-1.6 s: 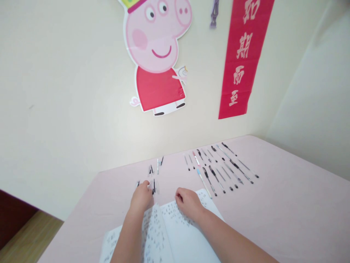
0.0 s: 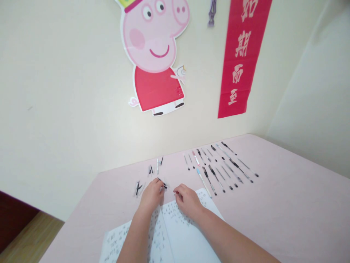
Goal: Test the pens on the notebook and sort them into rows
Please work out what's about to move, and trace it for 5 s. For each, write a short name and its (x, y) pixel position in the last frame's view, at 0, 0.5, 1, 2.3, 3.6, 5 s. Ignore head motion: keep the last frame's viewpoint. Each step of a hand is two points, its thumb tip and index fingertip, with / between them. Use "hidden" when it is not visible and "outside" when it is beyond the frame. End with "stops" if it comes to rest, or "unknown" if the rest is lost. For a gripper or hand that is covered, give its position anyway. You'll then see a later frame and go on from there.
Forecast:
clear pen barrel: hidden hidden (173, 188) (173, 185) (159, 185) hidden
left hand: (160, 190)/(164, 189) (162, 192)/(163, 193) (173, 185)/(173, 186) (170, 184)/(174, 182) (163, 181)/(165, 179) (165, 189)/(167, 190)
right hand: (178, 195)/(173, 193) (178, 195)/(173, 193) (177, 192)/(175, 187) (178, 188)/(175, 189) (179, 186)/(177, 191) (180, 185)/(177, 191)

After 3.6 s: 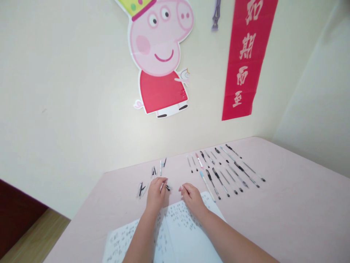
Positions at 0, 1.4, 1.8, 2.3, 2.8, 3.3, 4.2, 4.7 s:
clear pen barrel: (162, 187) hidden (175, 188) (174, 189) (170, 188) hidden hidden hidden
left hand: (166, 183)/(168, 181) (168, 191)/(170, 193) (176, 189)/(176, 190) (176, 190)/(174, 188) (172, 187)/(173, 188) (173, 193)/(177, 193) (174, 194)/(178, 195) (163, 190)/(168, 185)
right hand: (182, 188)/(180, 194) (183, 187)/(180, 194) (181, 191)/(177, 186) (181, 192)/(176, 188) (183, 187)/(182, 188) (180, 193)/(178, 192) stops

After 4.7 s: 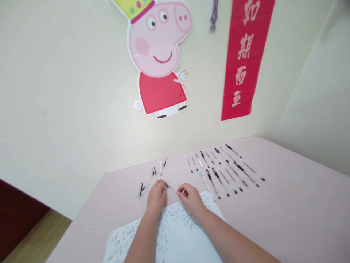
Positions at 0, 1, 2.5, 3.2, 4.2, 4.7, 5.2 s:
black pen refill: (166, 185) (165, 191) hidden (182, 191) (186, 177) (182, 178) (174, 184)
left hand: (163, 189)/(168, 185) (162, 194)/(167, 192) (166, 190)/(170, 191) (179, 191)/(183, 191) (174, 189)/(176, 186) (171, 188)/(173, 184) (170, 190)/(175, 186)
right hand: (179, 193)/(178, 193) (179, 192)/(179, 193) (180, 189)/(180, 192) (181, 185)/(177, 184) (184, 181)/(184, 177) (181, 187)/(180, 178) (177, 199)/(171, 183)

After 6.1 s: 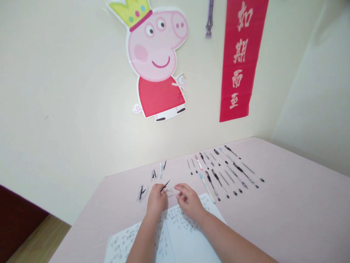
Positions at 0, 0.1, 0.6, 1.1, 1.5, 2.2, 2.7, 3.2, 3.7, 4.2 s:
black pen refill: (165, 186) (167, 187) (168, 188) (167, 188) (169, 186) (171, 188) (173, 190) stops
clear pen barrel: (176, 191) (176, 191) (178, 190) (179, 190) (181, 190) (188, 185) (188, 186) stops
left hand: (164, 191)/(167, 188) (165, 193)/(168, 189) (166, 193)/(167, 192) (166, 193)/(167, 194) (173, 191)/(173, 192) (171, 192)/(173, 192) (171, 194)/(173, 194) stops
right hand: (179, 198)/(173, 189) (179, 198)/(173, 189) (180, 196)/(174, 189) (180, 195)/(175, 189) (179, 191)/(178, 186) (183, 184)/(184, 186) (183, 185)/(184, 186) (182, 185)/(183, 186) stops

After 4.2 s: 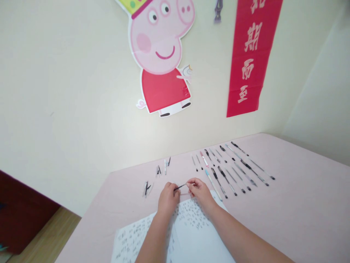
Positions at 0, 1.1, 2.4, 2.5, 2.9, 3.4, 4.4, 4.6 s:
clear pen barrel: (191, 184) (193, 186) (192, 186) (192, 186) (192, 184) (192, 184) (189, 177) (190, 176)
left hand: (178, 191)/(179, 190) (177, 190)/(178, 181) (174, 192)/(177, 190) (174, 192)/(176, 189) (176, 190)/(175, 186) (172, 190)/(173, 185) (175, 187)/(177, 183) (175, 187)/(178, 184)
right hand: (187, 184)/(188, 184) (193, 189)/(190, 185) (192, 189)/(188, 186) (192, 189)/(189, 186) (192, 188)/(189, 186) (192, 188)/(190, 184) (195, 175)/(194, 174) (195, 175)/(195, 174)

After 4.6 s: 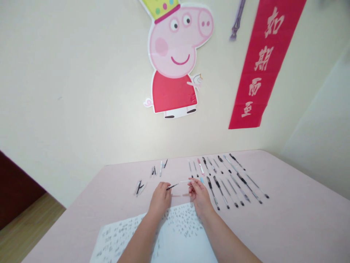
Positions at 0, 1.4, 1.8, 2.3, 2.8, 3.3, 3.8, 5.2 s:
clear pen barrel: (185, 181) (185, 185) (185, 186) (187, 185) (186, 184) (184, 186) (179, 187) (180, 187)
right hand: (191, 181)/(191, 180) (186, 184)/(185, 183) (186, 184)/(185, 183) (188, 183)/(188, 182) (190, 183)/(190, 182) (187, 184)/(187, 184) (182, 186)/(183, 185) (184, 185)/(184, 184)

